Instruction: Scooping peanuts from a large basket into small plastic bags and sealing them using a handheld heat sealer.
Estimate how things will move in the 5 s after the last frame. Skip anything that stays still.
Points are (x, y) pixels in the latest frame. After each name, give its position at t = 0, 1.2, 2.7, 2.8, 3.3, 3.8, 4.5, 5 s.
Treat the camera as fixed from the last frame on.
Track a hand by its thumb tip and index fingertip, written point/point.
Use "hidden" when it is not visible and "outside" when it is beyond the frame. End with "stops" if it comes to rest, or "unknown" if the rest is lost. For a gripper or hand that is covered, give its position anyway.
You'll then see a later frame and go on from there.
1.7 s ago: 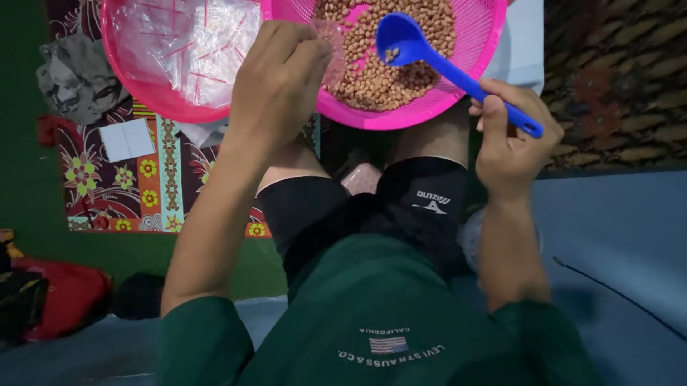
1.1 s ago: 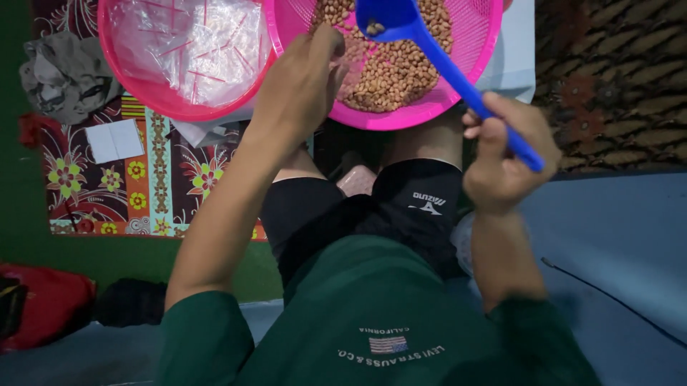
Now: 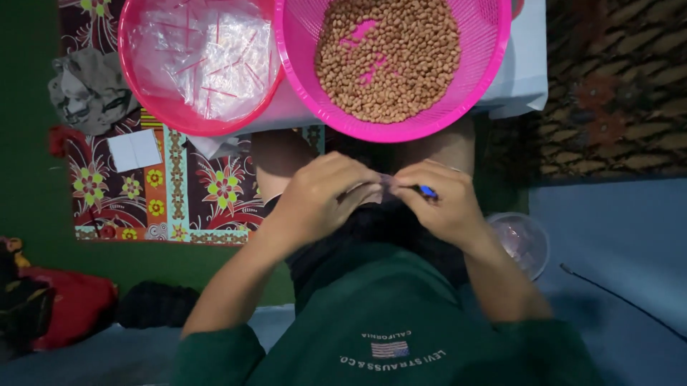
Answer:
blue plastic ladle: (427, 192) (421, 195) (436, 180) (445, 179) (445, 184) (428, 187) (416, 190) (412, 196)
small clear zip bag: (383, 186) (374, 190) (379, 180) (365, 149) outside hidden hidden hidden
small clear zip bag: hidden hidden hidden hidden hidden hidden (173, 50) (216, 113)
left hand: (376, 183)/(378, 180) (369, 194)/(371, 190) (365, 180)/(373, 172) (347, 140)/(349, 133) outside (250, 93)/(247, 88) (176, 55)/(178, 48) (217, 99)/(225, 103)
right hand: (391, 186)/(394, 183) (385, 194)/(387, 188) (395, 199)/(397, 171) (401, 186)/(405, 163) (413, 192)/(410, 181) (402, 199)/(400, 187) (387, 202)/(382, 194) (374, 207)/(370, 186)

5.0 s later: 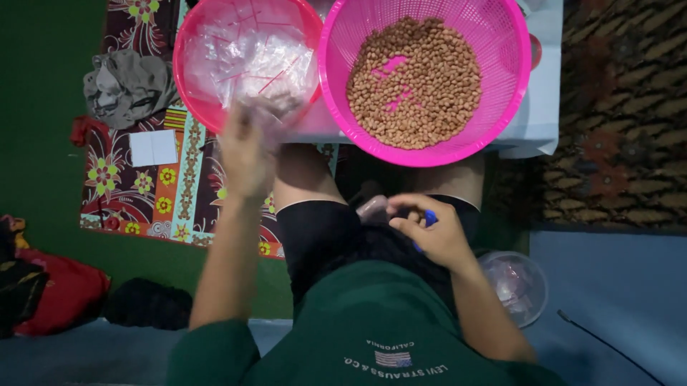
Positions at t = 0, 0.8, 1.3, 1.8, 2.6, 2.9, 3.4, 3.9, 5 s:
blue plastic ladle: (428, 219) (436, 223) (452, 207) (426, 214) (430, 212) (413, 211) (432, 219) (512, 194) (458, 120)
small clear zip bag: (268, 116) (384, 198) (389, 187) (389, 198) (383, 190) (380, 193) (381, 205) (339, 170) (323, 132)
left hand: (272, 103)/(277, 108) (370, 203)/(368, 194) (376, 196)/(369, 184) (387, 202)/(387, 195) (385, 213)/(383, 206) (381, 208)/(382, 202) (381, 232)/(378, 221) (323, 188)/(323, 178) (316, 145)/(315, 140)
right hand: (391, 224)/(389, 203) (406, 204)/(409, 198) (411, 193)/(436, 195) (384, 207)/(393, 200) (390, 206)/(391, 200) (391, 206)/(392, 202) (399, 214)/(403, 216) (645, 232)/(574, 199) (487, 135)/(480, 130)

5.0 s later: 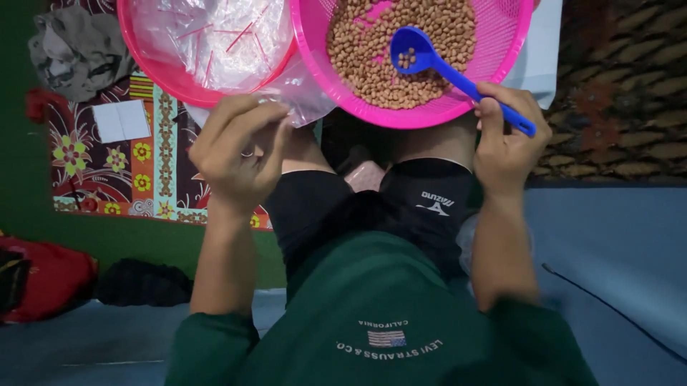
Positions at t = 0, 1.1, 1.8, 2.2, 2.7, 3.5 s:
blue plastic ladle: (453, 76) (475, 72) (422, 102) (499, 167) (424, 193) (423, 178)
small clear zip bag: (297, 96) (342, 82) (372, 79) (358, 78) (384, 173) (371, 173)
left hand: (289, 113)/(288, 106) (322, 102)/(322, 101) (360, 80)/(339, 47) (354, 88)/(354, 72) (385, 188)/(388, 185) (363, 172)/(366, 172)
right hand: (486, 92)/(477, 86) (511, 92)/(499, 83) (446, 157)/(450, 147) (588, 279)/(560, 229) (391, 189)/(385, 183) (383, 174)/(382, 174)

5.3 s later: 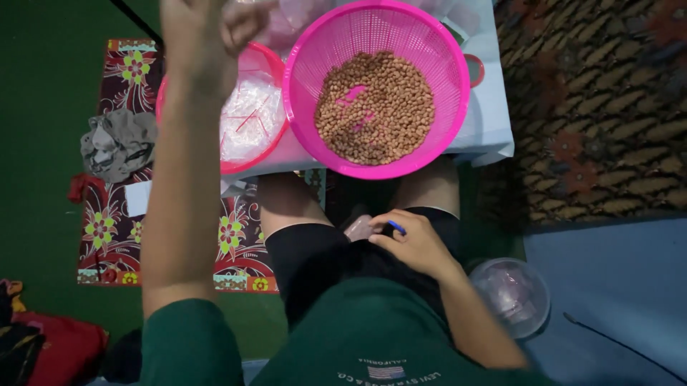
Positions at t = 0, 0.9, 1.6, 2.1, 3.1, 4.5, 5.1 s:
blue plastic ladle: (397, 227) (395, 230) (404, 234) (392, 240) (390, 228) (397, 219) (419, 128)
small clear zip bag: hidden hidden (251, 171) (351, 229) (347, 206) (357, 230) (313, 213)
right hand: (377, 241)/(373, 227) (376, 243)/(370, 232) (370, 243)/(369, 228) (357, 241)/(357, 239) (352, 238)/(357, 228) (383, 233)/(380, 232) (441, 154)/(438, 140)

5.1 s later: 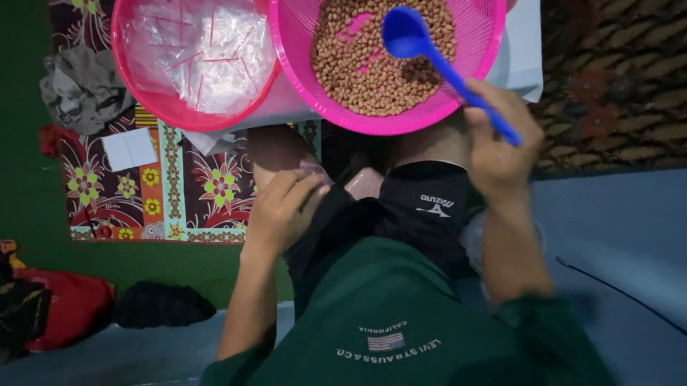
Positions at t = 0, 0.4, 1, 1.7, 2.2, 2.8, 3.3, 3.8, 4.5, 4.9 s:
blue plastic ladle: (445, 71) (413, 99) (444, 91) (462, 93) (464, 94) (410, 99) (463, 199) (422, 194) (418, 194) (409, 195)
small clear zip bag: (315, 174) (304, 171) (300, 133) (333, 84) (334, 77) (345, 73) (378, 150) (378, 185) stops
left hand: (328, 187)/(324, 177) (318, 184)/(315, 176) (305, 149)/(306, 145) (339, 93)/(335, 90) (339, 87)/(332, 75) (346, 91)/(328, 66) (367, 163)/(366, 156) (368, 194)/(373, 165) (367, 188)/(369, 187) (373, 192)/(372, 187)
right hand: (472, 106)/(468, 87) (438, 119)/(428, 107) (479, 114)/(463, 103) (490, 115)/(477, 103) (496, 119)/(485, 104) (444, 167)/(445, 149) (416, 202)/(427, 164) (384, 194)/(384, 183) (383, 186)/(383, 185) (380, 186)/(379, 185)

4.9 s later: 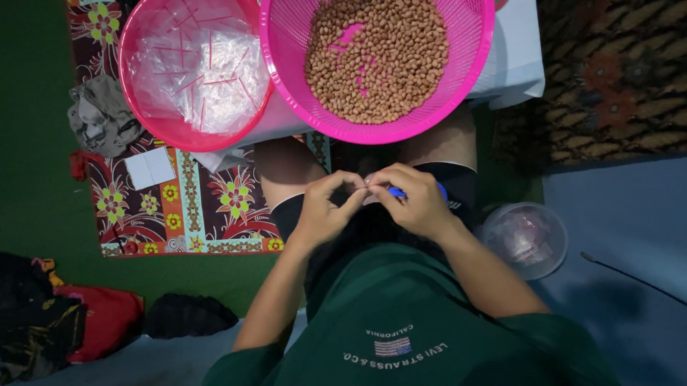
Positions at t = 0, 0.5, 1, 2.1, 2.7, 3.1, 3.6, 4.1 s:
blue plastic ladle: (401, 193) (400, 193) (407, 192) (436, 170) (425, 178) (417, 183) (414, 190) (416, 178)
small clear zip bag: hidden hidden hidden hidden hidden (329, 179) (365, 192) (367, 173)
left hand: (368, 193)/(366, 187) (367, 193)/(365, 190) (366, 193)/(364, 191) (235, 58)/(219, 33) (210, 61)/(210, 58) (300, 178)/(313, 161) (358, 212)/(354, 202) (361, 190)/(356, 182)
right hand: (372, 186)/(371, 185) (373, 189)/(372, 188) (379, 189)/(381, 194) (404, 178)/(402, 169) (397, 186)/(394, 176) (370, 214)/(372, 156) (375, 189)/(375, 183) (375, 188)/(387, 181)

